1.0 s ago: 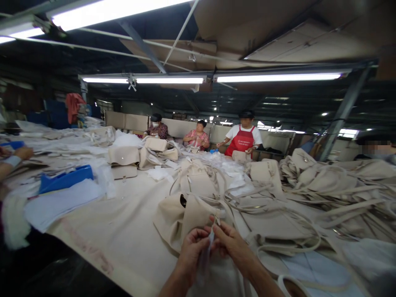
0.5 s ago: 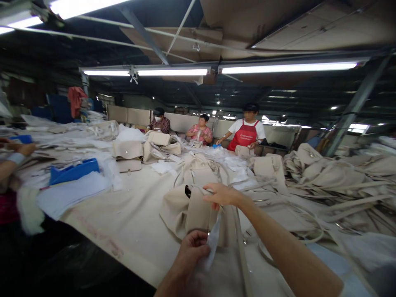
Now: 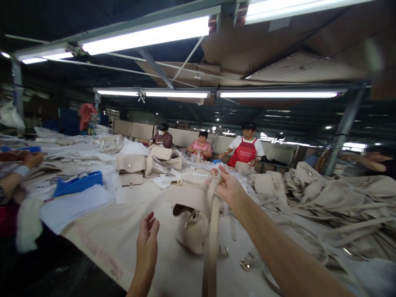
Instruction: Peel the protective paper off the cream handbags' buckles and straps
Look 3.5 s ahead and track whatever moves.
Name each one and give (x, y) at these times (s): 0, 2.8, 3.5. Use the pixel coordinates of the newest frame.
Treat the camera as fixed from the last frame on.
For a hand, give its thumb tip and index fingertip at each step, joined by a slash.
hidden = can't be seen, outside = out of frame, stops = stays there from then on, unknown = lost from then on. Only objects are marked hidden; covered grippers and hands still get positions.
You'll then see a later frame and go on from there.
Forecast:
cream handbag with straps: (195, 216) (194, 222) (202, 220)
left hand: (157, 219)/(155, 215) (218, 295)/(216, 294) (194, 242)/(191, 246)
right hand: (219, 172)/(219, 164) (211, 201)/(201, 199) (220, 205)/(207, 205)

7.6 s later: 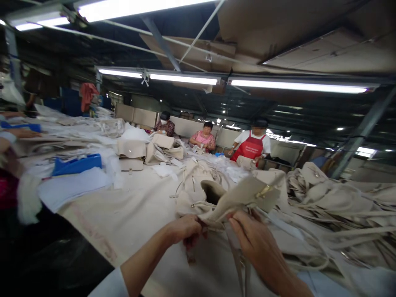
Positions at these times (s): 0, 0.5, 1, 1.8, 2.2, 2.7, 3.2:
cream handbag with straps: (229, 205) (200, 199) (208, 202) (212, 205) (215, 204) (217, 205) (217, 206)
white protective paper piece: hidden (198, 194) (195, 202) (191, 218) (195, 218) (195, 219) (195, 216)
left hand: (200, 236)/(207, 239) (193, 208)/(192, 217) (192, 211)/(190, 215) (197, 210)/(189, 216) (197, 210)/(187, 216) (199, 214)/(192, 215) (196, 217)/(196, 220)
right hand: (228, 221)/(227, 228) (199, 186)/(200, 193) (191, 219)/(192, 227) (196, 208)/(192, 209) (199, 208)/(193, 210) (197, 213)/(195, 213) (199, 212)/(197, 212)

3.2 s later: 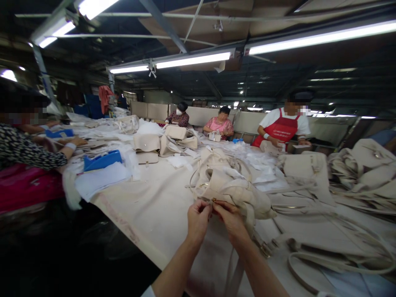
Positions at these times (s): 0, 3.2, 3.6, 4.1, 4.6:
left hand: (211, 207)/(210, 211) (225, 225)/(224, 231) (220, 219)/(222, 224) (219, 219)/(220, 221) (219, 216)/(220, 218)
right hand: (213, 203)/(212, 202) outside (226, 217)/(232, 223) (223, 214)/(223, 221) (226, 219)/(230, 225)

